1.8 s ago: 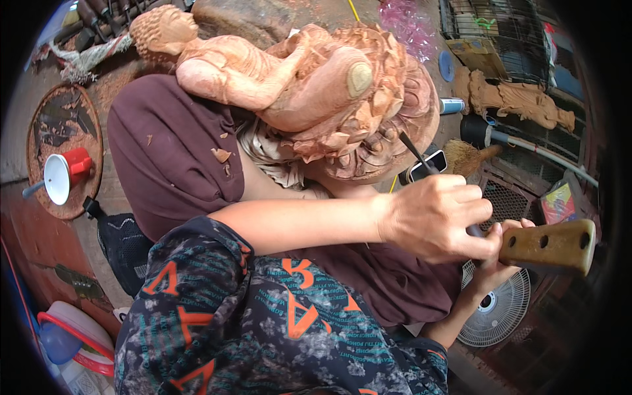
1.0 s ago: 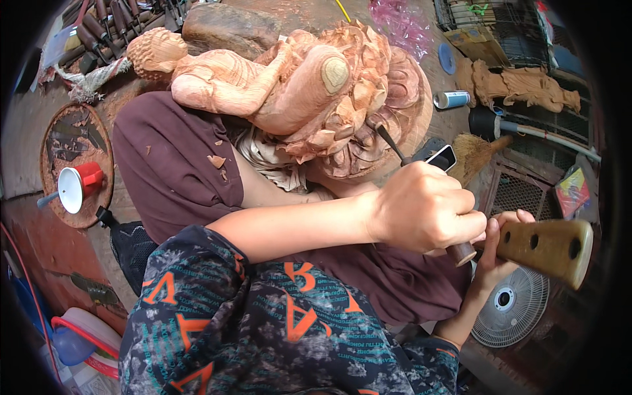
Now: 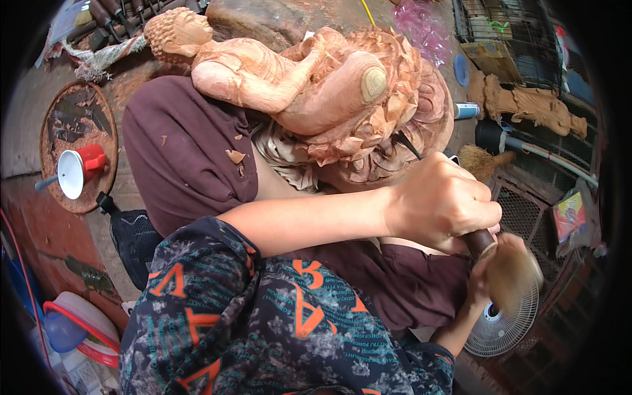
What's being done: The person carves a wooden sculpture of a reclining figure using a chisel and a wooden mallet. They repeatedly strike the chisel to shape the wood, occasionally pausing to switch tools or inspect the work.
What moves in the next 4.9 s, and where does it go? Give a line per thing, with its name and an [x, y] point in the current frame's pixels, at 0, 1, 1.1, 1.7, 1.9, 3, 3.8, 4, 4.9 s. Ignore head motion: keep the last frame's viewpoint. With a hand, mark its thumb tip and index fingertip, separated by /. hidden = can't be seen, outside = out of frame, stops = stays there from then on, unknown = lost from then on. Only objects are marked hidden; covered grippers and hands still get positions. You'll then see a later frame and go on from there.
flat wooden mallet with holes: [509, 275] [527, 211] [527, 205] [532, 131] [528, 134] [537, 143] [535, 159] [542, 173] [540, 210]
wide gouge chisel with wooden handle: [441, 185] [472, 132] [469, 126] [448, 106] [448, 108] [451, 108] [459, 120] [462, 128] [464, 141]
left hand: [478, 231]/[467, 217] [512, 145]/[527, 114] [511, 132]/[523, 99] [487, 81]/[483, 43] [489, 85]/[486, 48] [490, 86]/[488, 47] [505, 115]/[513, 81] [509, 127]/[520, 94] [515, 151]/[533, 125]
right hand: [485, 246]/[503, 233] [498, 205]/[519, 190] [501, 201]/[520, 184] [509, 156]/[518, 138] [509, 160]/[519, 137] [510, 170]/[522, 141] [514, 182]/[522, 170] [509, 192]/[522, 170] [507, 212]/[529, 196]

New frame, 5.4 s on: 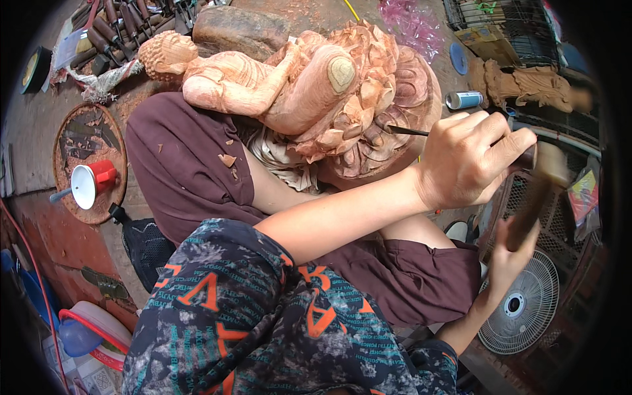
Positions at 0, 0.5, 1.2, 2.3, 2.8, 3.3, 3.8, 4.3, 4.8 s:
flat wooden mallet with holes: [533, 202] [544, 233] [539, 230] [538, 228] [527, 213] [506, 258] [443, 295] [433, 285] [435, 288]
wide gouge chisel with wooden handle: [454, 141] [455, 155] [446, 158] [451, 172] [450, 158] [441, 193] [374, 197] [362, 193] [365, 196]
left hand: [505, 164]/[527, 140] [503, 177]/[529, 162] [498, 191]/[522, 173] [499, 215]/[516, 201] [499, 197]/[522, 174] [468, 255]/[485, 244] [374, 249]/[376, 238] [350, 247]/[353, 231] [356, 251]/[356, 234]
right hand: [503, 220]/[520, 209] [507, 223]/[541, 206] [504, 220]/[527, 207] [501, 223]/[525, 207] [501, 220]/[525, 207] [485, 239]/[507, 231] [462, 247]/[475, 255] [448, 250]/[432, 267] [456, 251]/[439, 271]

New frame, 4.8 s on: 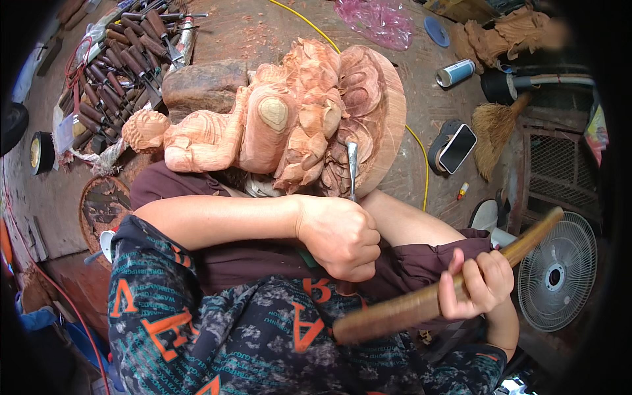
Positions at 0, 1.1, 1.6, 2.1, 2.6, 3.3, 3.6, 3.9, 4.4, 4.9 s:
flat wooden mallet with holes: [439, 294] [468, 306] [468, 305] [471, 277] [520, 275] [493, 208] [483, 191] [453, 206] [453, 204] [477, 210]
wide gouge chisel with wooden handle: [352, 212] [376, 209] [378, 206] [395, 191] [414, 195] [407, 173] [345, 117] [111, 89] hidden hidden
narrow chisel with wooden handle and silver ferrule: hidden hidden hidden hidden hidden hidden hidden hidden [144, 72] [221, 38]
left hand: [353, 268]/[349, 253] [393, 259]/[378, 246] [399, 259]/[385, 247] [422, 248]/[422, 231] [448, 267]/[459, 238] [453, 230]/[460, 197] [385, 99]/[370, 58] [115, 67]/[108, 51] [148, 59]/[132, 61] [259, 51]/[265, 5]
right hand: [461, 249]/[440, 277] [487, 235]/[490, 244] [481, 233]/[494, 249] [486, 223]/[503, 225] [492, 218]/[514, 214] [486, 210]/[497, 202] [472, 220]/[485, 184] [464, 221]/[470, 204] [467, 228]/[471, 206] [478, 228]/[491, 204]

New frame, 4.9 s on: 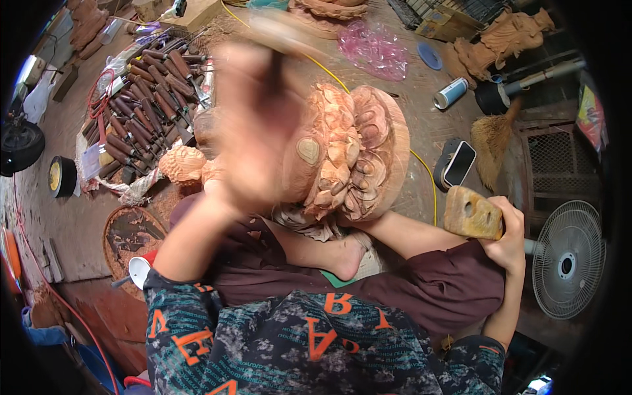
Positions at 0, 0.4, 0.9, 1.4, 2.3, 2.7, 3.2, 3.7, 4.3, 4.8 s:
flat wooden mallet with holes: [475, 215] [482, 248] [453, 292] [455, 304] [479, 291] [508, 296] [526, 285] [547, 248] [552, 225] [535, 258]
narrow chisel with wooden handle and silver ferrule: [269, 99] [372, 236] [359, 236] [376, 232] [396, 214] [403, 207] [401, 195] [403, 178] [451, 228] [422, 201]
left hand: [298, 110]/[298, 73] [382, 295]/[383, 283] [369, 294]/[351, 280] [399, 289]/[379, 276] [434, 268]/[420, 258] [457, 250]/[434, 247] [466, 219]/[435, 223] [470, 181]/[443, 189] [488, 259]/[497, 245] [468, 252]/[486, 231]
right hand: [478, 231]/[487, 207] [474, 241]/[489, 216] [467, 246]/[473, 246] [488, 263]/[471, 284] [499, 249]/[509, 252] [497, 243]/[513, 242] [497, 235]/[510, 230] [503, 230]/[519, 222] [498, 227]/[518, 212] [493, 230]/[516, 217]

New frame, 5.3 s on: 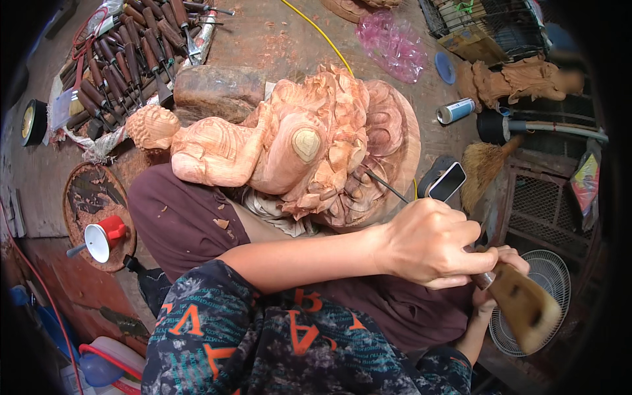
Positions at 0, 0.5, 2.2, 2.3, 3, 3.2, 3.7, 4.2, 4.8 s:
flat wooden mallet with holes: [516, 298] [511, 291] [528, 287] [530, 289] [488, 261] [518, 249] [524, 259] [524, 273] [540, 234]
narrow chisel with wooden handle and silver ferrule: [427, 219] [428, 229] [424, 210] [421, 204] [412, 233] [430, 232] [429, 185] [451, 262] [439, 183]
left hand: [464, 275]/[489, 257] [466, 278]/[487, 264] [460, 259]/[476, 250] [459, 258]/[477, 244] [448, 272]/[464, 251] [467, 273]/[483, 258] [478, 239]/[490, 203] [475, 295]/[498, 259] [510, 200]/[516, 153]
right hand: [480, 281]/[504, 255] [476, 262]/[495, 247] [483, 256]/[505, 250] [485, 256]/[507, 250] [468, 254]/[483, 242] [471, 252]/[494, 236] [479, 249]/[500, 237] [482, 262]/[505, 249] [499, 249]/[532, 212]

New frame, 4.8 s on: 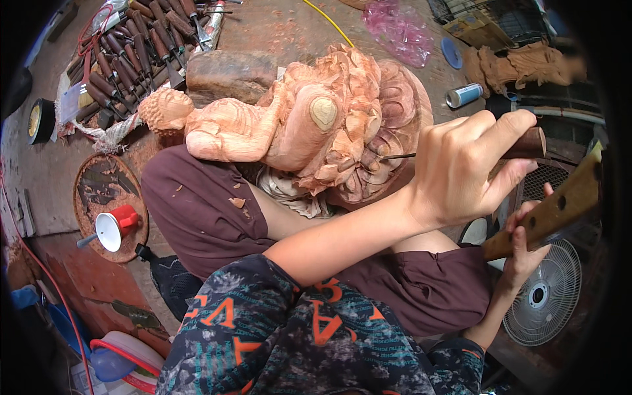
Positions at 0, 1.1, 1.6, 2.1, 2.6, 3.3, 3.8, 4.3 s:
flat wooden mallet with holes: [553, 209] [545, 266] [519, 275] [490, 233] [540, 217] [530, 202] [535, 218] [521, 265]
narrow chisel with wooden handle and silver ferrule: [454, 151] [442, 190] [432, 194] [420, 201] [459, 175] [452, 169] [448, 178] [436, 199]
left hand: [523, 167]/[525, 119] [482, 233]/[509, 203] [463, 246]/[489, 214] [451, 253]/[467, 237] [516, 218]/[530, 175] [510, 199]/[516, 168] [496, 219]/[507, 188] [471, 254]/[490, 223]
right hand: [515, 224]/[545, 188] [510, 238]/[538, 222] [496, 244]/[529, 226] [483, 239]/[508, 219] [500, 222]/[527, 197] [501, 213]/[523, 195] [503, 217]/[528, 205] [499, 227]/[518, 217]

